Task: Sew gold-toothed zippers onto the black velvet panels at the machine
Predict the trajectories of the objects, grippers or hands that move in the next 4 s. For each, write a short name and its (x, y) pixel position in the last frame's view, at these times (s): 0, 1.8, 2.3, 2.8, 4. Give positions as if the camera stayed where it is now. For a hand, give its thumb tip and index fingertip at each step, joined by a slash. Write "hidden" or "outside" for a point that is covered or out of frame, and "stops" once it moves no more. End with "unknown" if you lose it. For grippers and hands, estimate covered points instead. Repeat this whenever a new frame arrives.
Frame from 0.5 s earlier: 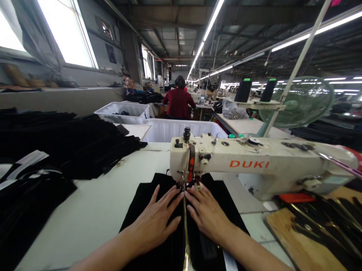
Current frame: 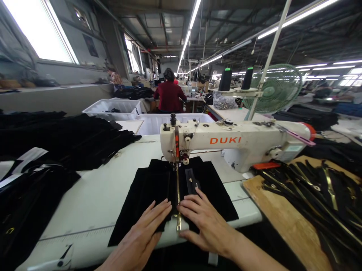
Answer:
black velvet panel with gold zipper: (177, 194) (177, 194) (176, 183) (176, 174) (172, 165)
left hand: (153, 228)/(170, 208) (155, 233)/(179, 217) unknown
right hand: (180, 240)/(175, 211) (181, 216)/(177, 218) unknown

